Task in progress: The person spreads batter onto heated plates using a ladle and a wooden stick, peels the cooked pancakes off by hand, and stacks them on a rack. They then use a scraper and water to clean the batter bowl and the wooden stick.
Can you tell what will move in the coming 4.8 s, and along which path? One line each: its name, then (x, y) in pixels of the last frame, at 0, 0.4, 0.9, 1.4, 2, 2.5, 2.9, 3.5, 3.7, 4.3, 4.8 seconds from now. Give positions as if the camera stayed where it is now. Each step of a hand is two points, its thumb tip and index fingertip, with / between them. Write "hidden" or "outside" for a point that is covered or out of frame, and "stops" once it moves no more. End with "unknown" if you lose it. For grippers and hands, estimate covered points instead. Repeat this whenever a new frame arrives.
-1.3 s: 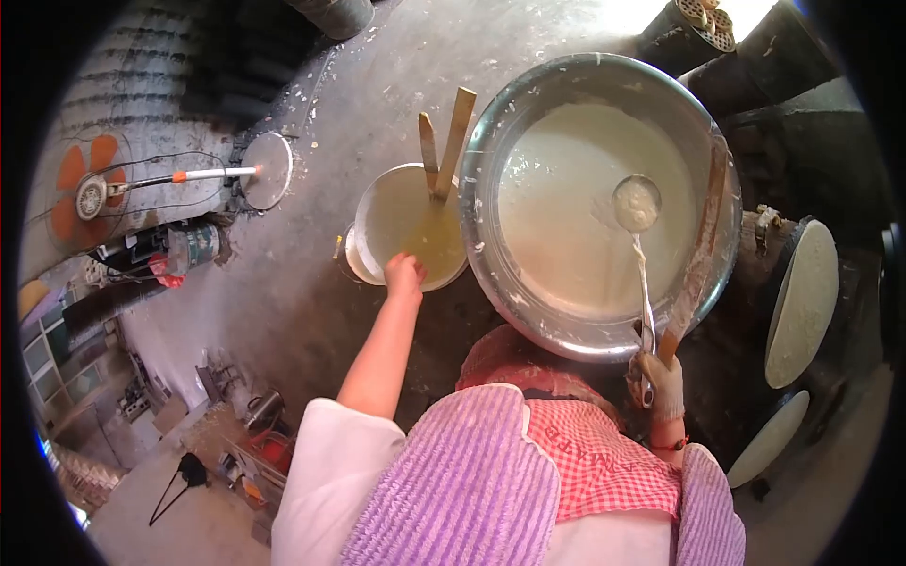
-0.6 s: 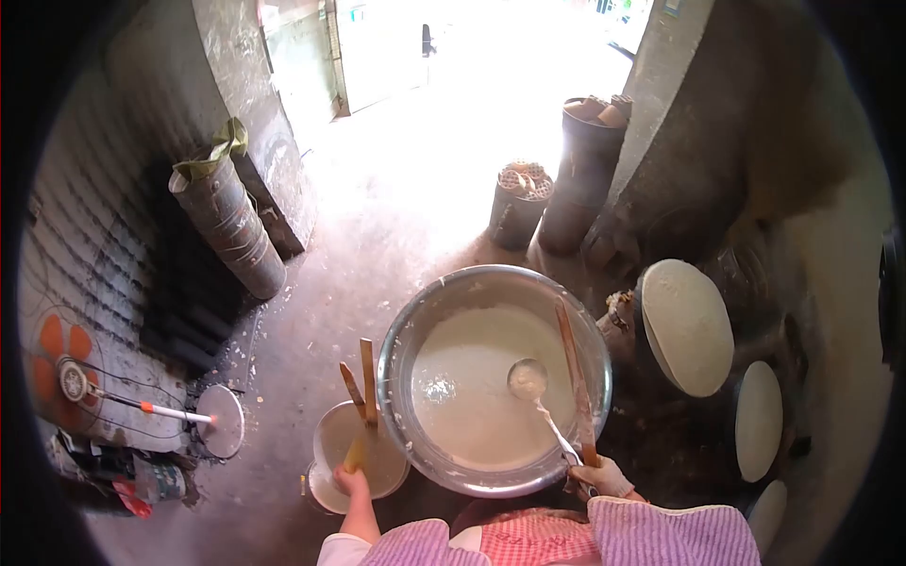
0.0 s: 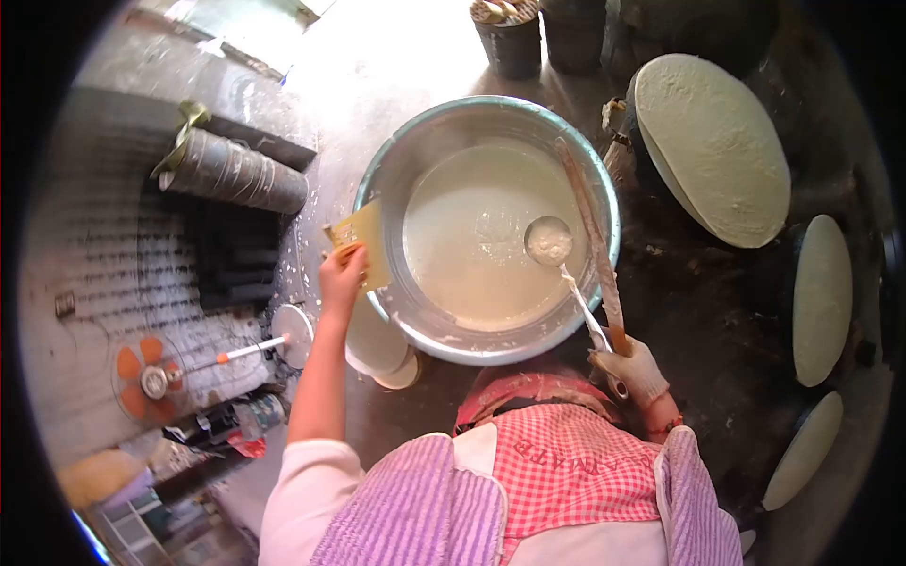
yellow plastic scraper: (360, 246) (438, 181) (498, 338) (568, 199) (450, 188) (438, 294) (464, 292) (517, 232) (474, 176) (433, 198) (486, 196)
metal ladle: (571, 284) (566, 268) (613, 256) (633, 213) (565, 222) (544, 309) stops
long flat wooden stick: (597, 248) (599, 228) (687, 240) (736, 156) (600, 163) (551, 284) (477, 245) (486, 192) (488, 227) (486, 184) (479, 211)
left hand: (363, 251)/(364, 251) (414, 170)/(428, 162) (504, 335)/(502, 325) (567, 197)/(569, 195) (452, 198)/(452, 195) (432, 296)/(430, 283) (458, 299)/(465, 274) (496, 257)/(523, 222) (467, 201)/(477, 167) (437, 208)/(426, 175) (472, 220)/(493, 187)
right hand: (597, 354)/(596, 337) (582, 324)/(583, 309) (622, 346)/(633, 326) (627, 293)/(639, 280) (581, 285)/(593, 267) (588, 347)/(597, 316) (542, 299)/(532, 276) (513, 269)/(518, 257) (513, 292)/(516, 286) (516, 237)/(514, 257) (490, 283)/(491, 279)

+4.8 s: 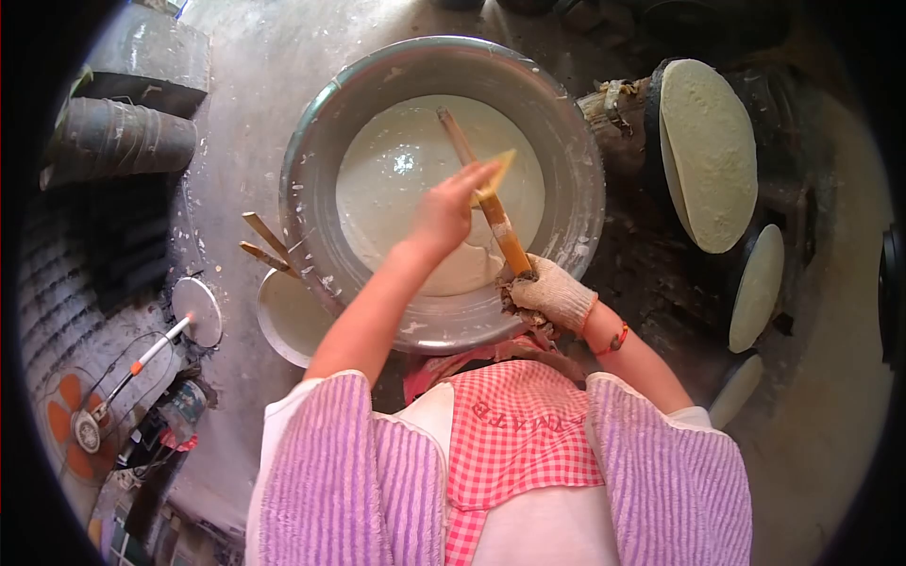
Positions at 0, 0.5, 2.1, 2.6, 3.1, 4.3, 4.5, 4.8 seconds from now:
yellow plastic scraper: (494, 177) (526, 210) (535, 218) (453, 209) (393, 205) hidden hidden hidden
long flat wooden stick: (484, 194) (494, 166) (474, 156) (512, 210) (584, 261) (337, 330) (337, 328) (330, 337)
left hand: (467, 200)/(504, 167) (489, 231)/(531, 201) (499, 248)/(530, 204) (437, 156)/(446, 113) (387, 191)/(379, 168) (316, 314)/(307, 308) stops
right hand: (504, 287)/(499, 278) (531, 266)/(526, 262) (532, 240)/(537, 234) (566, 290)/(577, 281) (599, 362)/(602, 351) (349, 365)/(354, 336) (348, 360)/(358, 343) (340, 372)/(348, 341)

